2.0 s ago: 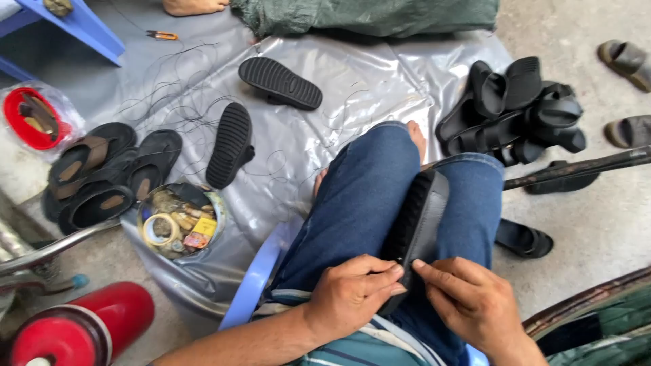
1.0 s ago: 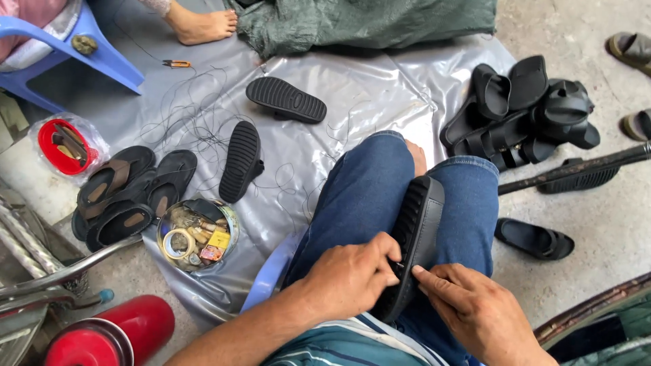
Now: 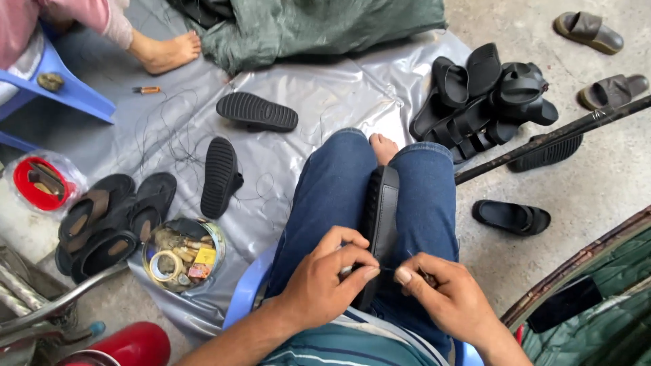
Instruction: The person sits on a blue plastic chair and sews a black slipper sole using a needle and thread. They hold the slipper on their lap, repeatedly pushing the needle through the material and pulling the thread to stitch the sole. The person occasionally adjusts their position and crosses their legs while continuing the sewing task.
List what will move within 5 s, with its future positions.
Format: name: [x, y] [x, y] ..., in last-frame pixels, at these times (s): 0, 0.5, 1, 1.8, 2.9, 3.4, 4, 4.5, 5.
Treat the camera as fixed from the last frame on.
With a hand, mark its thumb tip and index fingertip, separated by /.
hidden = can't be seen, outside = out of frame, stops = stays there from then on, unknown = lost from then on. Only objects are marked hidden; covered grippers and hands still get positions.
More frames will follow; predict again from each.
sewing awl needle: [417, 274] [412, 265] [406, 255] [415, 266] [381, 248] [386, 253] [387, 255] [382, 253] hidden
thin black sewing thread: [388, 269] [394, 274] hidden hidden hidden hidden hidden [364, 252] hidden
left hand: [370, 274]/[372, 271] [355, 297]/[368, 274] [311, 308]/[316, 323] [325, 251]/[341, 244] [362, 275]/[362, 254] [370, 280]/[371, 263] [370, 278]/[376, 265] [346, 253]/[355, 249] [347, 261]/[376, 245]
right hand: [402, 275]/[400, 286] [512, 228]/[534, 205] [397, 255]/[395, 245] [408, 277]/[402, 257] [419, 270]/[384, 251] [414, 275]/[389, 254] [408, 271]/[393, 259] [402, 272]/[388, 259] [466, 288]/[424, 253]

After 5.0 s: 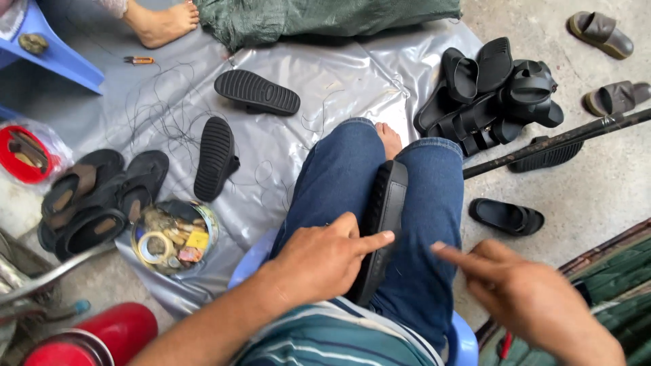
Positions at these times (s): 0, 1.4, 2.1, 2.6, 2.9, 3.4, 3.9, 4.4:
sewing awl needle: hidden [423, 261] [418, 247] [414, 237] [416, 252] [434, 238] [392, 237] [392, 236]
left hand: [358, 251]/[388, 238] [378, 241]/[384, 239] [368, 303]/[367, 266] [347, 299]/[348, 306] [376, 286]/[373, 233] [266, 177]/[254, 184] [376, 263]/[373, 241] [376, 262]/[374, 240]
right hand: [476, 288]/[436, 250] [403, 263]/[393, 263] [513, 239]/[514, 217] [407, 239]/[407, 229] [405, 242]/[405, 237] [443, 260]/[425, 236] [426, 256]/[394, 241] [426, 260]/[399, 235]

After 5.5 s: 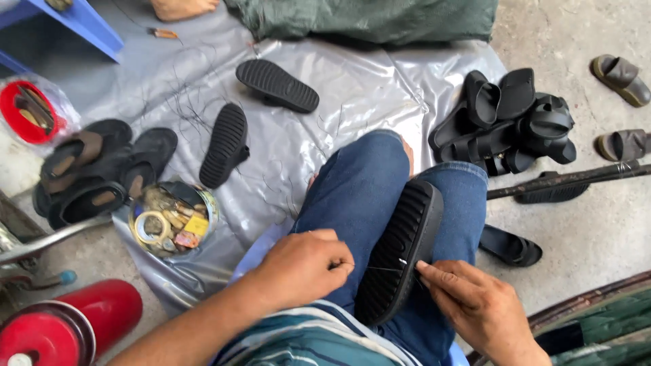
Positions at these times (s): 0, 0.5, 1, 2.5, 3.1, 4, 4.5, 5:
sewing awl needle: [415, 265] [411, 270] hidden [590, 284] [434, 265] [419, 254] [412, 253] [412, 252]
thin black sewing thread: [380, 268] [398, 265] hidden hidden hidden hidden hidden hidden
left hand: [342, 269]/[344, 270] [386, 274]/[396, 255] [371, 258]/[413, 258] [386, 274]/[398, 249] [369, 305]/[379, 317] [373, 262]/[369, 258] [391, 288]/[392, 254] [392, 286]/[392, 254]
right hand: [434, 288]/[418, 268] [424, 295]/[411, 273] [505, 320]/[464, 278] [569, 264]/[585, 249] [424, 261]/[424, 252] [454, 289]/[424, 253] [445, 282]/[417, 255] [448, 281]/[416, 253]

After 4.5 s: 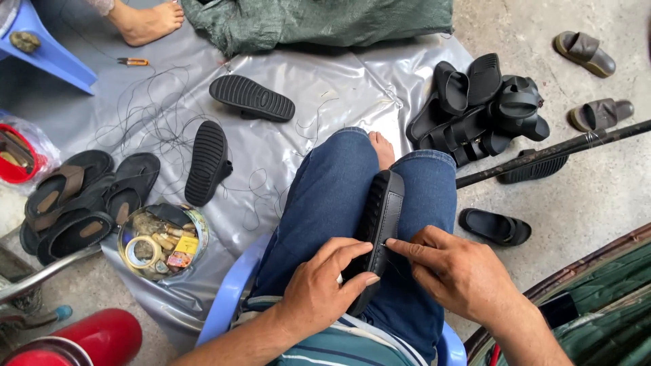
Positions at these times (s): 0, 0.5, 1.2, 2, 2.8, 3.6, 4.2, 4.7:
sewing awl needle: [388, 244] [388, 244] [390, 251] [384, 247] hidden [407, 248] [541, 239] [408, 245]
thin black sewing thread: hidden hidden hidden hidden hidden [385, 244] [365, 267] [341, 297]
left hand: [369, 280]/[366, 247] [369, 278]/[367, 247] [374, 283]/[378, 260] [352, 267]/[362, 266] [343, 252]/[388, 238] [373, 246]/[375, 246] [347, 282]/[354, 274] [336, 313]/[346, 328]
right hand: [421, 269]/[392, 246] [423, 268]/[391, 245] [416, 272]/[391, 253] [403, 271]/[383, 246] [402, 275]/[384, 247] [394, 258]/[388, 259] [513, 229]/[509, 226] [396, 246]/[398, 239]

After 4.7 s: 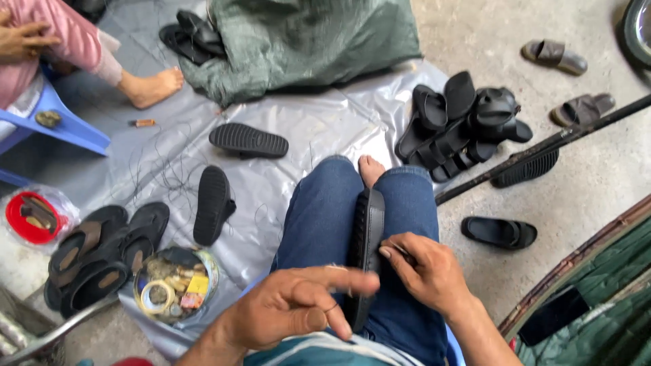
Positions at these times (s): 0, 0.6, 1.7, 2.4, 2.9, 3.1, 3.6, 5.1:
black slipper with ribbed sole: [364, 258] [364, 258] [363, 249] [364, 253] [364, 247] [360, 243] [364, 261] [355, 259]
sewing awl needle: [399, 251] [410, 253] [375, 247] [376, 250] [374, 253] [373, 254] [379, 264] [402, 271]
thin black sewing thread: [332, 307] hidden hidden hidden hidden hidden [349, 273] [379, 263]
left hand: [328, 322]/[339, 335] [313, 243]/[320, 253] [362, 268]/[352, 251] [361, 270]/[354, 259] [360, 272]/[357, 259] [360, 271]/[356, 256] [321, 290]/[327, 289] [365, 266]/[368, 265]
right hand: [387, 253]/[389, 246] [403, 277]/[396, 239] [411, 266]/[380, 250] [411, 267]/[381, 252] [403, 271]/[376, 256] [397, 268]/[373, 255] [401, 278]/[381, 258] [395, 290]/[396, 228]

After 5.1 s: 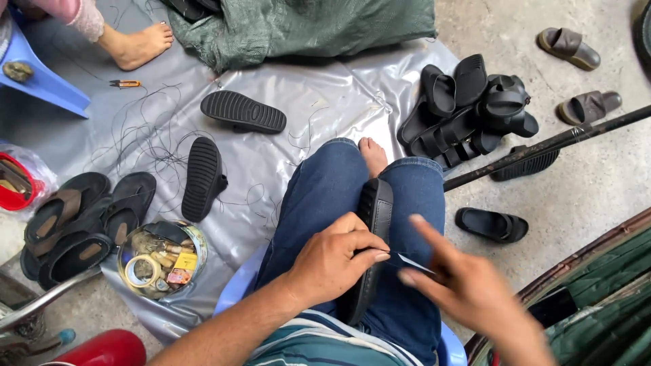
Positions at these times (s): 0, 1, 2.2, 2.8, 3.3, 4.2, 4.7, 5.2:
sewing awl needle: [415, 264] [407, 253] [389, 244] [382, 240] [381, 239] [384, 244] [384, 244] hidden
left hand: [380, 256]/[383, 255] [337, 255]/[352, 237] [317, 225]/[320, 205] [368, 263]/[364, 243] [367, 264]/[363, 244] [374, 268]/[375, 250] [369, 268]/[379, 261] [352, 252]/[386, 236]
right hand: [407, 282]/[413, 219] [406, 259]/[407, 251] [425, 270]/[392, 243] [420, 264]/[386, 240] [415, 263]/[385, 240] [405, 258]/[392, 243] [403, 264]/[385, 239] [420, 284]/[393, 247]

